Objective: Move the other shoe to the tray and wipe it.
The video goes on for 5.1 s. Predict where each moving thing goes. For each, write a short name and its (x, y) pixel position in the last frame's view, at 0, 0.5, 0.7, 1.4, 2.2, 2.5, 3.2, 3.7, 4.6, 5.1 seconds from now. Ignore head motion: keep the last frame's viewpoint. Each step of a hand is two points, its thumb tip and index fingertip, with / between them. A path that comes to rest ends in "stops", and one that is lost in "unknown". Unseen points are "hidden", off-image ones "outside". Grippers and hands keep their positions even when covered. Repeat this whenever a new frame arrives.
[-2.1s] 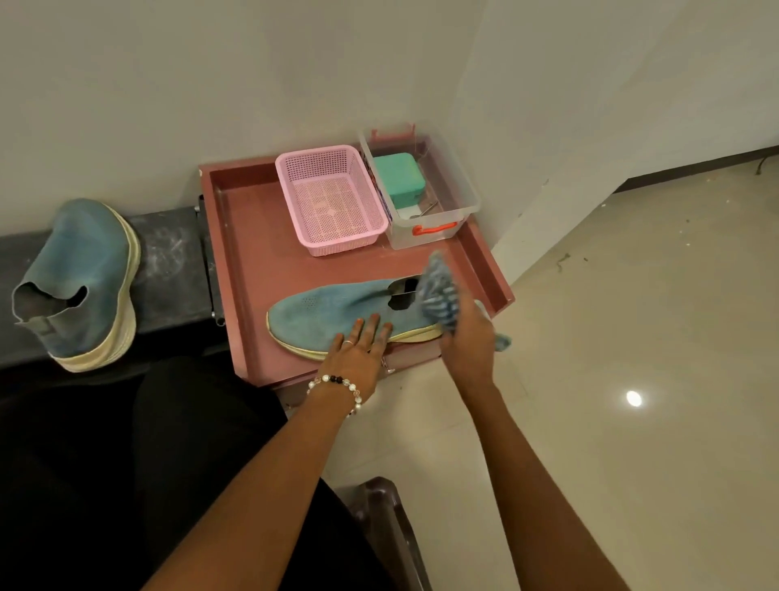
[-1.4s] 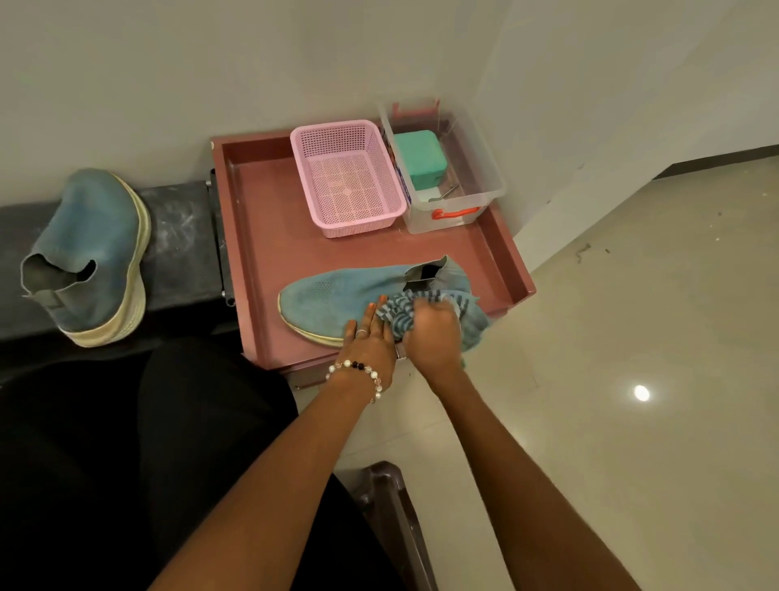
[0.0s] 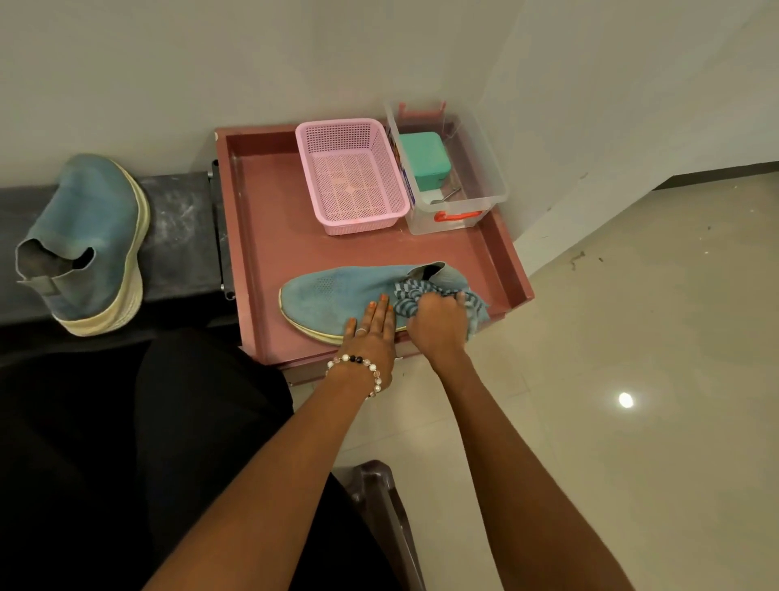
blue checkered towel: (435, 299) (532, 283) (446, 291) (462, 337) (439, 313) (425, 309) (444, 309) (434, 341) (440, 311) (462, 291)
right hand: (423, 310)/(427, 311) (523, 303)/(529, 280) (442, 323)/(457, 285) (484, 322)/(463, 314) (459, 348)/(440, 314) (405, 327)/(400, 316) (461, 334)/(448, 305) (449, 330)/(425, 315) (466, 300)/(447, 297) (441, 310)/(454, 286)

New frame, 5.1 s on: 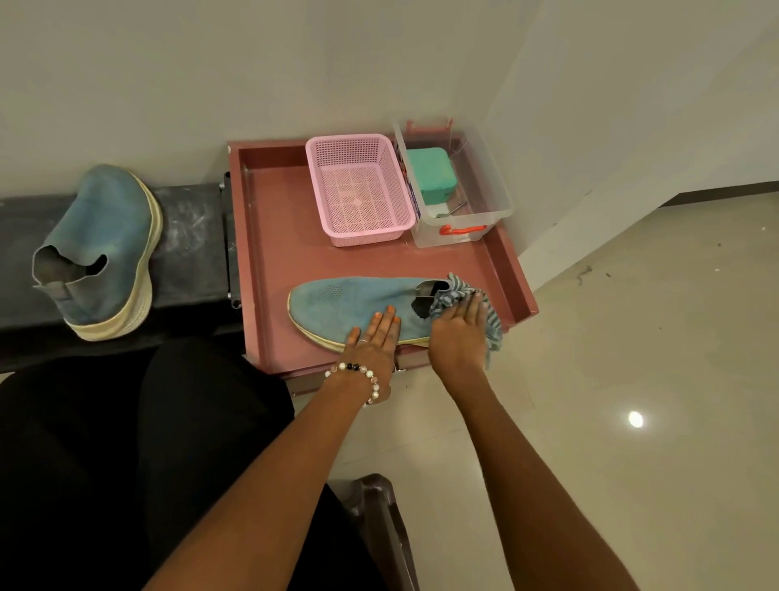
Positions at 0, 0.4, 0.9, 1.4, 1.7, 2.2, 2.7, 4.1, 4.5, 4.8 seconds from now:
blue slip-on shoe: (377, 303) (378, 304) (380, 304) (376, 305) (381, 305) (382, 306) (377, 309) (361, 302) stops
blue checkered towel: (466, 305) (431, 328) (466, 310) (433, 316) (442, 321) (441, 346) (461, 318) (407, 352) (402, 354) (422, 360)
left hand: (378, 373)/(394, 312) (381, 373)/(393, 312) (379, 375)/(394, 312) (382, 379)/(389, 322) (379, 374)/(394, 312) (379, 375)/(394, 314) (356, 361)/(378, 310) (362, 354)/(369, 317) (372, 371)/(370, 321) (364, 373)/(370, 325)
right hand: (445, 324)/(458, 300) (446, 318)/(435, 319) (450, 337)/(454, 306) (415, 343)/(402, 319) (466, 353)/(443, 321) (465, 356)/(443, 338) (436, 360)/(461, 314) (426, 404)/(402, 366) (411, 388)/(390, 363) (392, 385)/(379, 364)

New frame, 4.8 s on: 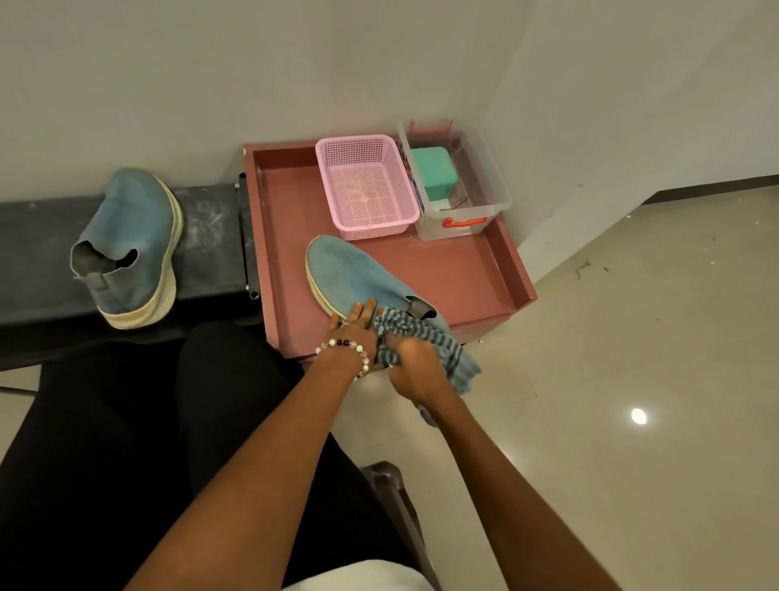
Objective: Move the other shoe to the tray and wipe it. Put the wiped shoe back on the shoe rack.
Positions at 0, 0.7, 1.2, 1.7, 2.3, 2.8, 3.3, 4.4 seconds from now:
blue slip-on shoe: (370, 286) (373, 291) (379, 305) (379, 311) (377, 299) (366, 303) (350, 304) outside
blue checkered towel: (428, 344) (408, 347) (467, 317) (480, 284) (452, 277) stops
left hand: (374, 356)/(378, 312) (348, 337)/(371, 304) (348, 333)/(367, 302) (337, 338)/(354, 298) (380, 318)/(366, 305) (356, 336)/(356, 329) (326, 337)/(332, 335) outside
right hand: (401, 365)/(388, 347) (428, 409)/(400, 357) (493, 327)/(489, 296) (498, 265)/(492, 253) (404, 323)/(415, 315) (404, 327)/(407, 333) (382, 321)/(382, 336) outside

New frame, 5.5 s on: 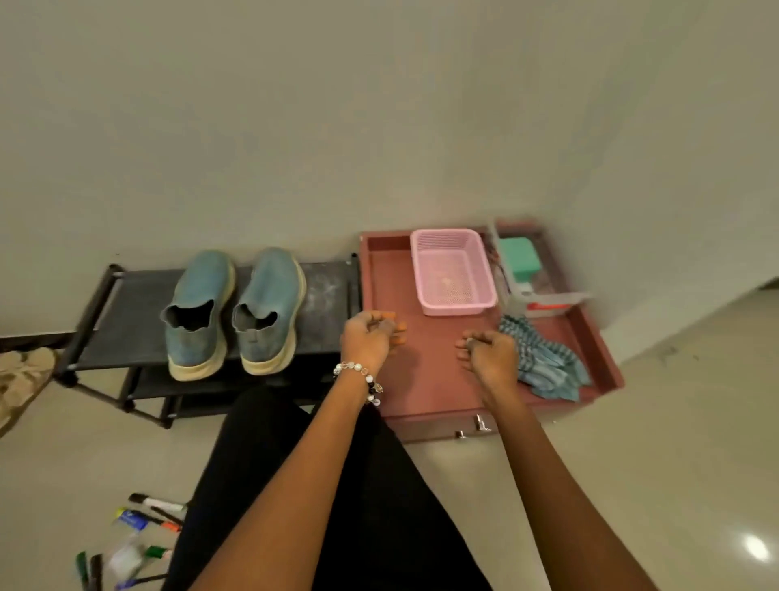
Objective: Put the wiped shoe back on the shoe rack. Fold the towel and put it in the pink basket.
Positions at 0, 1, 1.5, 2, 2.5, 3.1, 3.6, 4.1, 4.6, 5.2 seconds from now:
blue checkered towel: (544, 362) (453, 377) (465, 357) (503, 336) (503, 342) (489, 350) (482, 363) (440, 354) (472, 325) (452, 368)
left hand: (389, 321)/(394, 319) (451, 348)/(470, 360) (469, 338)/(486, 339) (500, 348)/(500, 301) (485, 314)/(482, 304) (449, 304)/(431, 284) (491, 336)/(498, 345) (504, 274)/(490, 298) (401, 238)/(388, 266) (481, 330)/(481, 328)
right hand: (470, 345)/(459, 339) (452, 427)/(458, 394) (471, 337)/(492, 322) (548, 303)/(596, 277) (596, 315)/(597, 306) (539, 340)/(536, 327) (556, 329)/(573, 310) (492, 370)/(501, 357) (587, 325)/(584, 325) (478, 309)/(485, 341)

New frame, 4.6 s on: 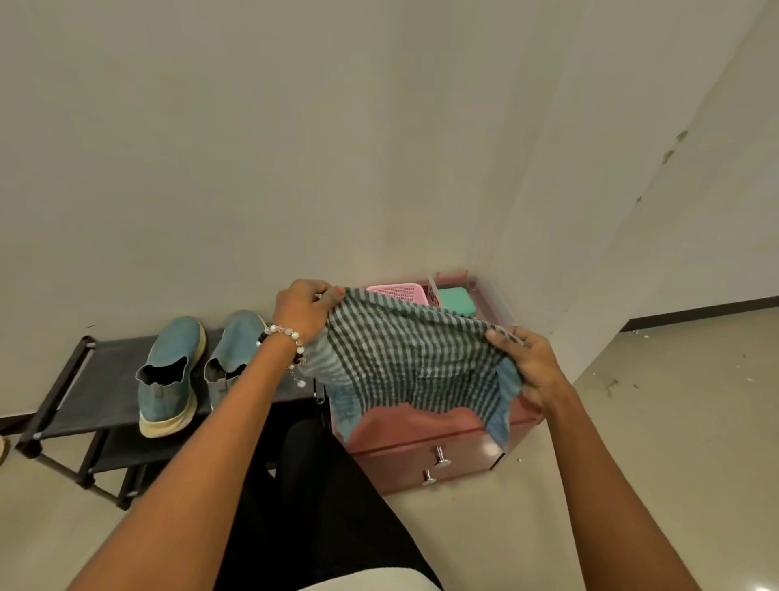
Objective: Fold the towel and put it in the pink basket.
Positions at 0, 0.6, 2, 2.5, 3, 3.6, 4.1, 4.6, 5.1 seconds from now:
blue checkered towel: (416, 359) (401, 397) (402, 339) (406, 349) (389, 383) (410, 348) (437, 287) (407, 318) (401, 352)
left hand: (340, 283)/(333, 306) (405, 347)/(405, 346) (368, 291)/(349, 277) (396, 334)/(400, 327) (386, 338)/(398, 343) (360, 336)/(375, 319) (365, 289)/(385, 294) (367, 310)/(371, 280) (337, 311)/(363, 313)
right hand: (486, 339)/(487, 340) (399, 330)/(405, 352) (466, 306)/(466, 303) (458, 265)/(473, 251) (438, 344)/(412, 361) (458, 340)/(455, 322) (483, 292)/(480, 285) (448, 328)/(437, 305) (460, 327)/(437, 320)

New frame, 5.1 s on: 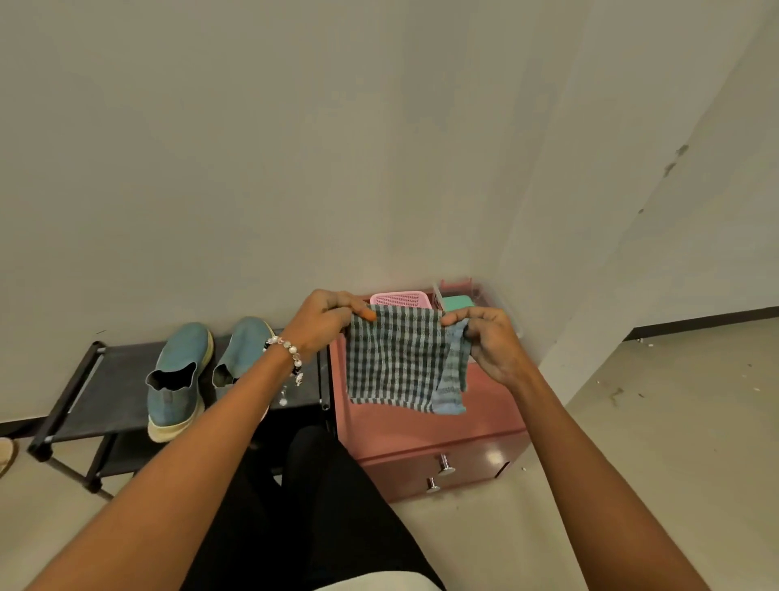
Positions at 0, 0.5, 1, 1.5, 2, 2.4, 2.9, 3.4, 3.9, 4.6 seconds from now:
blue checkered towel: (408, 359) (417, 377) (397, 404) (409, 365) (413, 361) (418, 379) (429, 383) (406, 390) (408, 383) (400, 364)
left hand: (345, 319)/(371, 320) (381, 372)/(383, 339) (414, 363)/(408, 363) (391, 326)/(394, 314) (377, 366)/(377, 327) (384, 376)/(382, 366) (418, 391)/(422, 386) (402, 387)/(404, 369) (400, 386)/(395, 334) (400, 363)/(379, 334)
right hand: (466, 335)/(443, 327) (428, 348)/(431, 303) (462, 337)/(466, 333) (453, 348)/(407, 354) (439, 370)/(440, 331) (443, 356)/(439, 347) (449, 311)/(432, 311) (434, 369)/(416, 380) (415, 397)/(419, 350) (406, 356)/(414, 347)

